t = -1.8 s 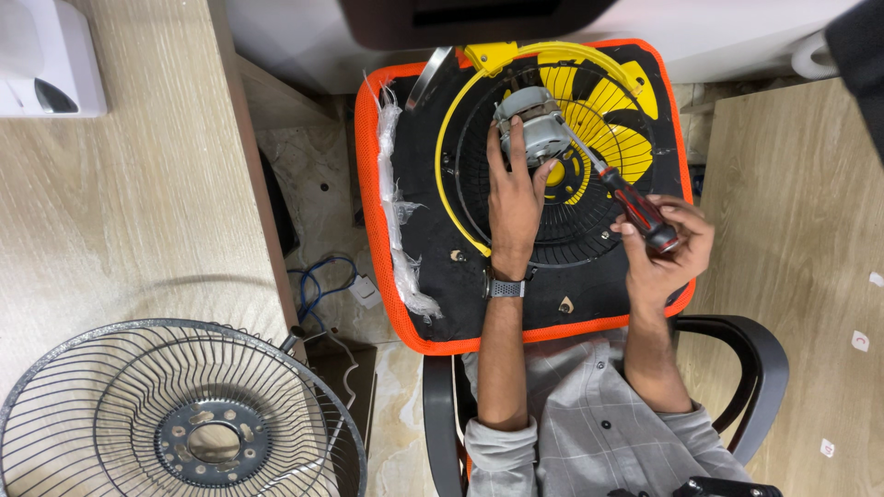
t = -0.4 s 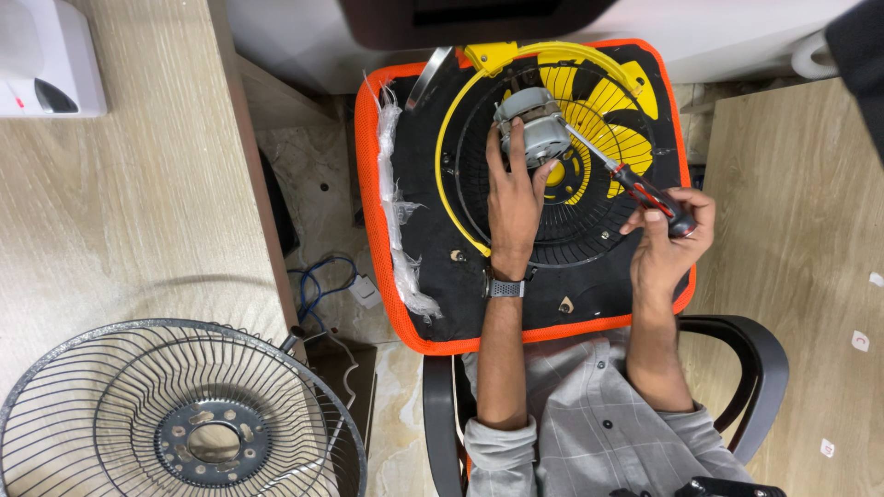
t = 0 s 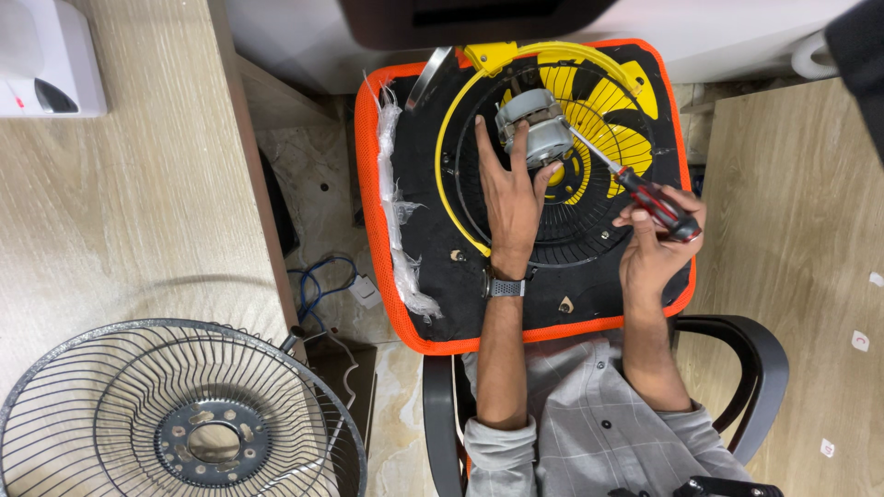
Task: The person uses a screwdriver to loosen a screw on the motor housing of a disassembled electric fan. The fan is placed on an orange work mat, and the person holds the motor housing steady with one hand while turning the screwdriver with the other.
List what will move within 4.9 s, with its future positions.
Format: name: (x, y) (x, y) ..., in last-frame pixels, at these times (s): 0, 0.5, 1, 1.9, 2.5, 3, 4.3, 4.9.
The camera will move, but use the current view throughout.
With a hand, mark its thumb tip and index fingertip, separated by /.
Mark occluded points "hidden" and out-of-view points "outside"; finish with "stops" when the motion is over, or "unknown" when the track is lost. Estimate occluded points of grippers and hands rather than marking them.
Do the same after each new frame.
red and black screwdriver: (644, 192) (638, 195) (652, 199) (638, 193) (630, 173) (642, 175) (646, 180) (640, 186)
gray metal fan motor: (535, 128) (534, 129) (538, 134) (535, 154) (532, 160) (534, 159) (531, 159) (527, 156)
left hand: (558, 165)/(521, 122) (557, 166)/(521, 125) (561, 166)/(524, 132) (573, 171)/(522, 146) (568, 175)/(515, 135) (566, 173)/(516, 133) (568, 175)/(545, 134) (565, 172)/(544, 138)
right hand: (637, 206)/(668, 192) (638, 212)/(663, 191) (658, 214)/(676, 192) (654, 208)/(668, 189) (688, 175)/(652, 164) (657, 181)/(663, 166) (659, 186)/(666, 164) (648, 198)/(663, 168)

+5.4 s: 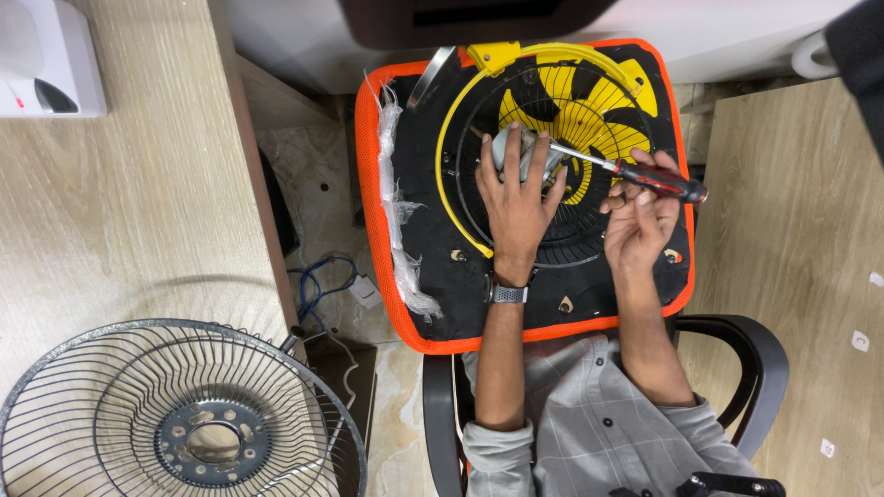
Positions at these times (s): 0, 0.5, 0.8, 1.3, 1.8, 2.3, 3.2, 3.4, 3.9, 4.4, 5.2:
right hand: (644, 193)/(659, 160) (637, 196)/(663, 165) (638, 189)/(658, 173) (640, 188)/(655, 174) (643, 184)/(653, 173) (649, 174)/(662, 161) (655, 173)/(661, 157) (643, 179)/(655, 170) (647, 179)/(659, 165) stops

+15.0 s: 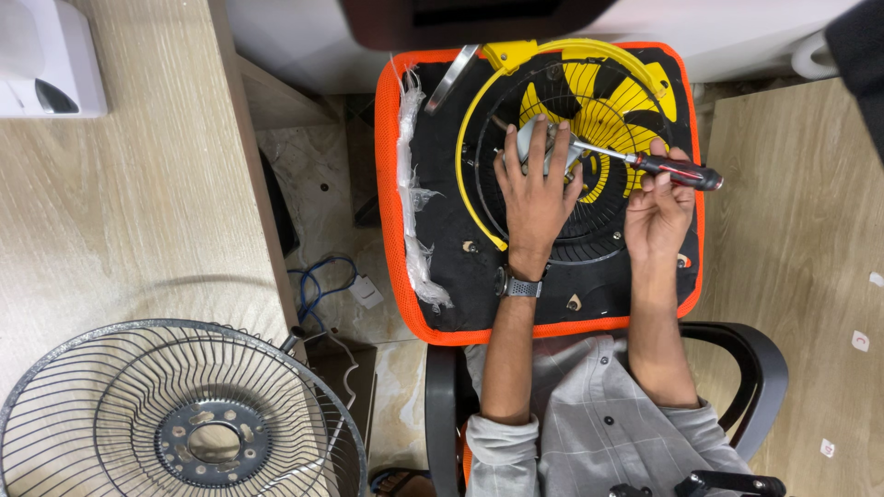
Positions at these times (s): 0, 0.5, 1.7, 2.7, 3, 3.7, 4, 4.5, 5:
right hand: (668, 174)/(678, 152) (670, 176)/(678, 153) (666, 177)/(674, 162) (666, 180)/(673, 162) (670, 174)/(665, 169) (704, 178)/(687, 165) (686, 177)/(678, 160) (685, 176)/(676, 157) (664, 181)/(672, 167)

